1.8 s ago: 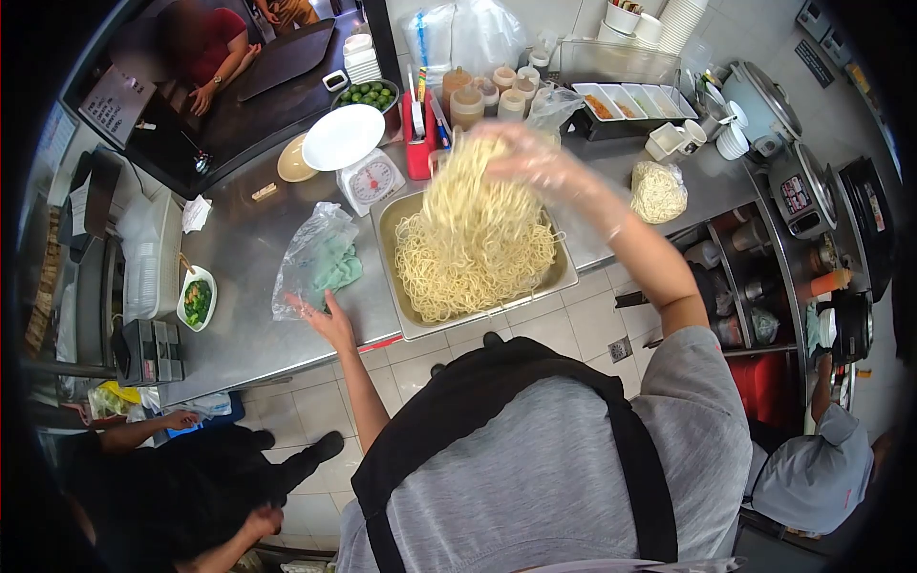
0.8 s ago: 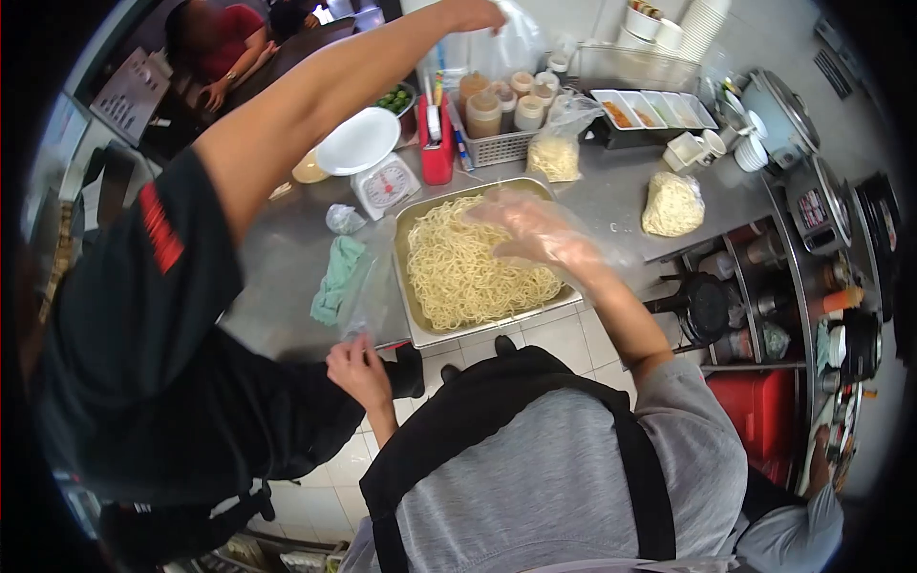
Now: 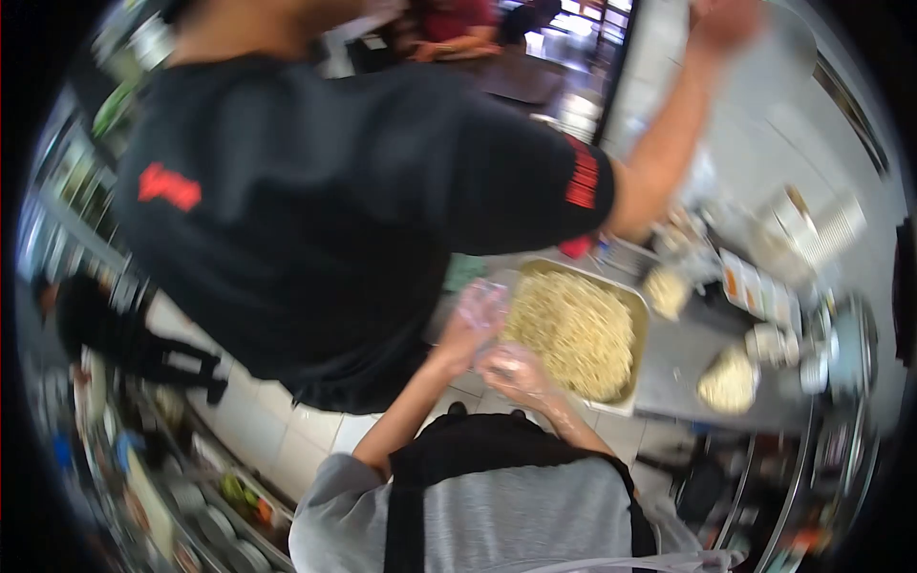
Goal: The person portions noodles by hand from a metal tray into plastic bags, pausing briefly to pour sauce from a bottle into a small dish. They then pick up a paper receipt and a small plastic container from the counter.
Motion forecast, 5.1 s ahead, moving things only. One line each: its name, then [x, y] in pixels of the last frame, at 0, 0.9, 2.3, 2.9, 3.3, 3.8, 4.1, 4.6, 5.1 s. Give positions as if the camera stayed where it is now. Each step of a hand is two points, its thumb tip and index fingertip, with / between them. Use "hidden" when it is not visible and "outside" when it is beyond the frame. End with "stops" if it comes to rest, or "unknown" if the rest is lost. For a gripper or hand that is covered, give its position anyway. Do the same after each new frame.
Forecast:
loose yellow noodles: [570, 334] [566, 338] [577, 332] [624, 331] [616, 323] [605, 324] [602, 339] [619, 319] [608, 297]
clear plastic bag: [480, 311] [550, 313] [536, 323] [538, 300] [562, 268] [589, 243] [617, 249] [578, 311] [576, 288]
left hand: [502, 321]/[484, 282] [566, 317]/[579, 284] [555, 350]/[555, 296] [555, 329]/[575, 278] [599, 310]/[616, 217] [627, 257]/[635, 234] [645, 274]/[660, 205] [598, 320]/[595, 300] [597, 324]/[616, 263]
right hand: [484, 373]/[484, 368] [593, 338]/[611, 311] [580, 356]/[608, 319] [666, 281]/[673, 246] [669, 216]/[660, 186] [671, 289]/[680, 247] [657, 287]/[659, 252] [701, 267]/[706, 243] [697, 202]/[700, 187]

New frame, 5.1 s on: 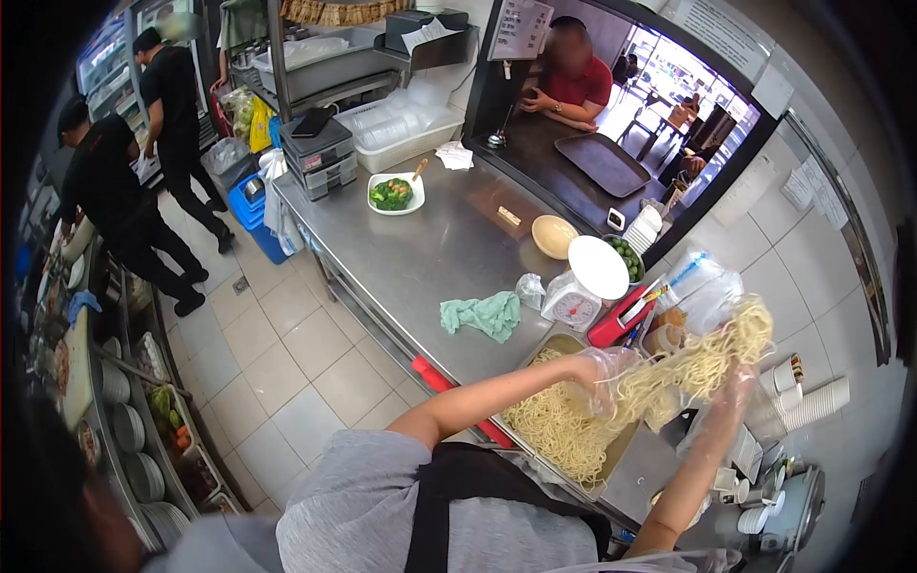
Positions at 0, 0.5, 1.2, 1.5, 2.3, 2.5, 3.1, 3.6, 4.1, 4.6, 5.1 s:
loose yellow noodles: [630, 394] [642, 406] [656, 421] [653, 417] [657, 418] [657, 418] [582, 418] [626, 430] [628, 426] [596, 424] [671, 417]
clear plastic bag: [608, 377] [598, 348] [626, 334] [600, 383] [644, 351] [657, 341] [551, 359] [558, 363] [563, 354] [562, 373] [581, 370]
left hand: [614, 412]/[647, 368] [617, 367]/[623, 349] [638, 360]/[646, 347] [615, 400]/[624, 388] unknown
right hand: [731, 343]/[737, 332] [741, 363]/[755, 352] [705, 394]/[698, 378] [728, 367]/[720, 353] unknown

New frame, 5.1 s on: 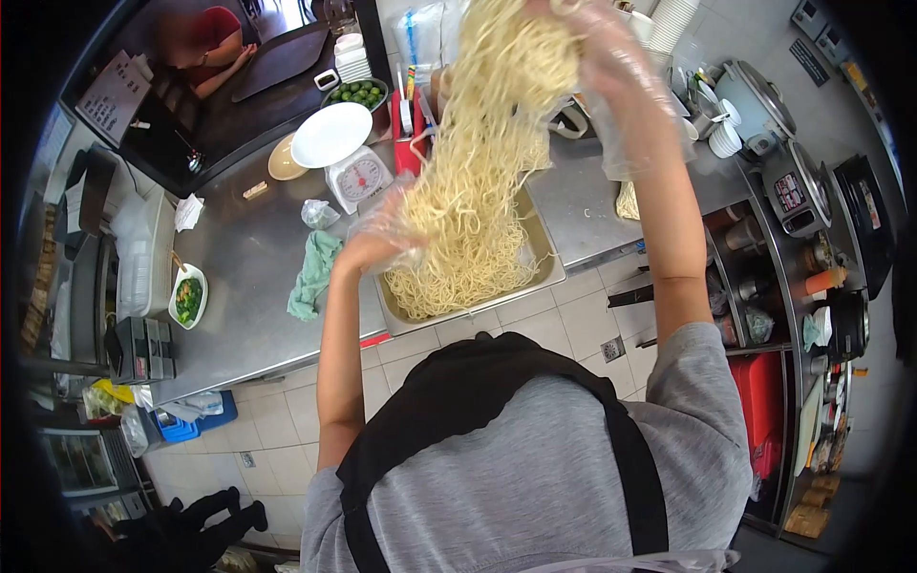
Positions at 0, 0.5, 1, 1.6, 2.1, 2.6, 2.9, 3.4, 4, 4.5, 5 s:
loose yellow noodles: [473, 186] [464, 164] [455, 232] [427, 240] [422, 250] [441, 248] [441, 248] [445, 241] [468, 240] [425, 243] [414, 251]
clear plastic bag: [390, 229] [397, 160] [381, 156] [387, 194] [384, 218] [417, 243] [412, 243] [399, 235] [391, 238] [398, 241] [436, 240]
left hand: [429, 240]/[404, 172] [443, 166]/[414, 112] [423, 148]/[422, 120] [429, 196]/[420, 153] [428, 252]/[401, 160] [452, 272]/[428, 219] [454, 270]/[428, 214] [446, 262]/[415, 196] [427, 235]/[415, 206] [423, 235]/[411, 211] [462, 236]/[454, 218]
right hand: [532, 5]/outside [464, 37]/[448, 18] [483, 214]/[460, 189] [465, 131]/[455, 123] [441, 195]/[434, 163] [502, 12]/outside [436, 155]/[439, 59] [479, 252]/[467, 200] [487, 196]/[486, 180] [445, 231]/[447, 171] [463, 222]/[463, 188]

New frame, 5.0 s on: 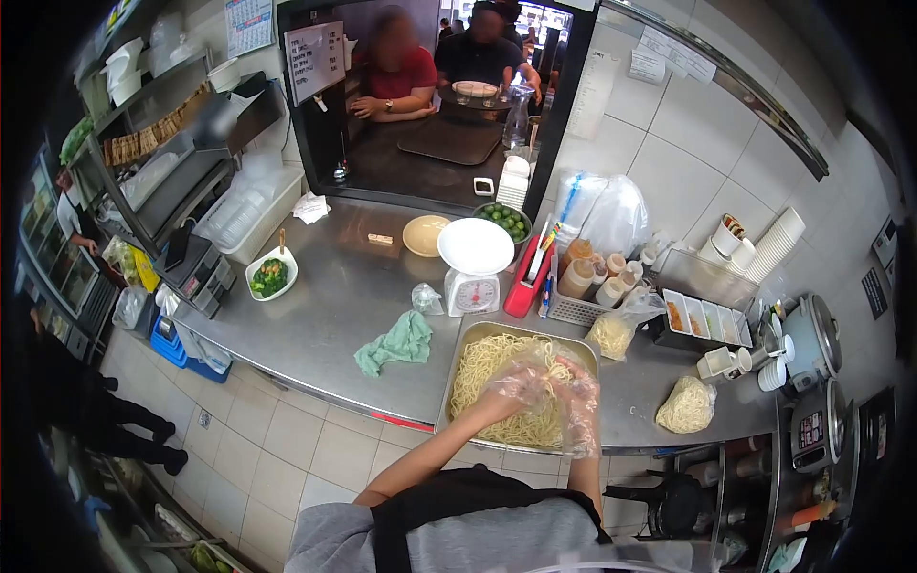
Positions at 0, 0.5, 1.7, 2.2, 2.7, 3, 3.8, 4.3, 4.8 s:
loose yellow noodles: [516, 390] [520, 392] [525, 391] [556, 387] [560, 387] [622, 359] [619, 354] [635, 352] [645, 345]
clear plastic bag: [519, 382] [508, 379] [481, 378] [484, 360] [490, 365] [511, 336] [522, 352] [483, 356] [591, 291]
left hand: [540, 390]/[541, 373] [533, 388]/[532, 367] [502, 390]/[508, 366] [506, 381]/[503, 346] [510, 374]/[505, 348] [536, 352]/[525, 311] [544, 383]/[550, 336] [502, 393]/[516, 328] [629, 318]/[618, 232]
right hand: [550, 382]/[561, 356] [535, 398]/[545, 362] [543, 411]/[568, 367] [612, 376]/[611, 359] [610, 345]/[604, 333] [699, 262]/[685, 245] [747, 140]/[732, 125] [755, 121]/[744, 112] [758, 148]/[740, 125]

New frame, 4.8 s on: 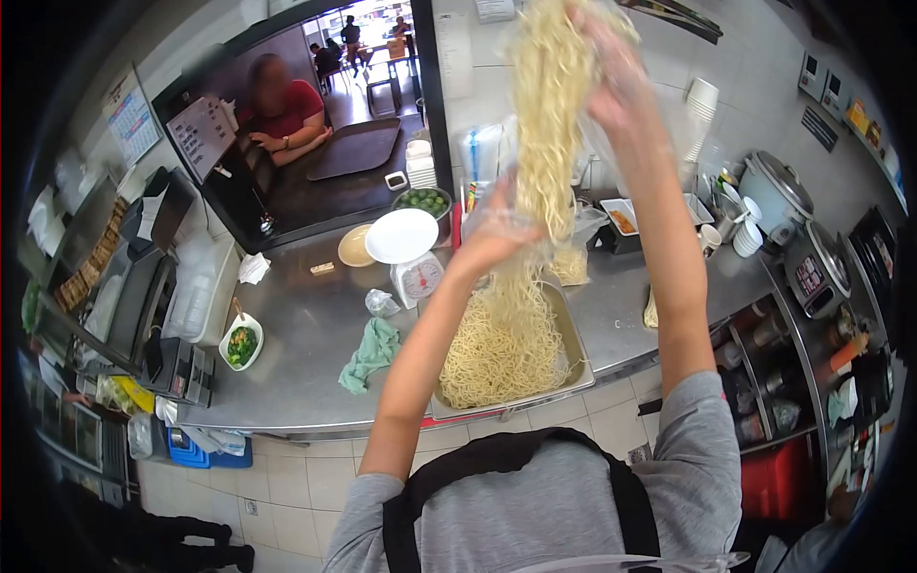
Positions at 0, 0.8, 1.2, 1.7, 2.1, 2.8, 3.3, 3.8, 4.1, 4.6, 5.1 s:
loose yellow noodles: [527, 244] [518, 323] [534, 313] [534, 291] [535, 279] [544, 345] [526, 345] [494, 364] [501, 337] stops
clear plastic bag: [502, 226] [449, 297] [469, 329] [465, 304] [461, 293] [481, 339] [454, 334] [433, 322] [428, 318] [475, 309] [488, 328]
left hand: [548, 235]/[505, 162] [486, 336]/[463, 251] [492, 351]/[481, 312] [484, 295]/[481, 282] [483, 281]/[487, 277] [509, 378]/[501, 311] [479, 365]/[468, 297] [444, 347]/[438, 281] [390, 340]/[420, 280] [435, 314]/[426, 296] [512, 352]/[471, 302]
right hand: [584, 20]/[558, 9] [536, 309]/[537, 283] [552, 273]/[559, 251] [600, 237]/[608, 219] [624, 172]/[634, 154] [586, 98]/[589, 77] [559, 91]/[558, 70] [493, 326]/[486, 312] [514, 328]/[503, 294] [508, 297]/[509, 279] [483, 341]/[474, 304]

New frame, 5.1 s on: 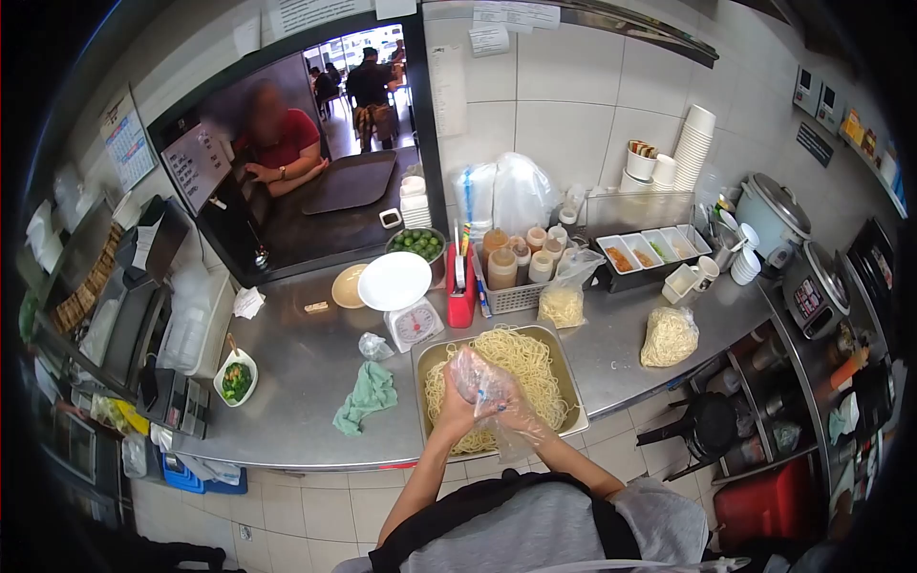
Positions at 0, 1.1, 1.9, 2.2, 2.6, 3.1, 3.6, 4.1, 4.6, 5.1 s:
clear plastic bag: [480, 384] [442, 342] [437, 382] [429, 381] [412, 356] [429, 394] [469, 396] [460, 366] [445, 391] [460, 374]
left hand: [505, 405]/[463, 354] [415, 336]/[422, 338] [548, 440]/[538, 435] [427, 429]/[426, 424] [414, 403]/[374, 373] [421, 418]/[386, 387] [511, 453]/[465, 385] [423, 387]/[411, 359] [415, 358]/[398, 339] [322, 398]/[291, 399]
right hand: [474, 399]/[466, 359] [466, 396]/[456, 366] [602, 308]/[571, 279] [593, 296]/[572, 269] [459, 355]/[473, 297] [465, 404]/[454, 393] [459, 404]/[457, 366] [436, 367]/[426, 321] [481, 442]/[468, 386] [486, 418]/[484, 355]

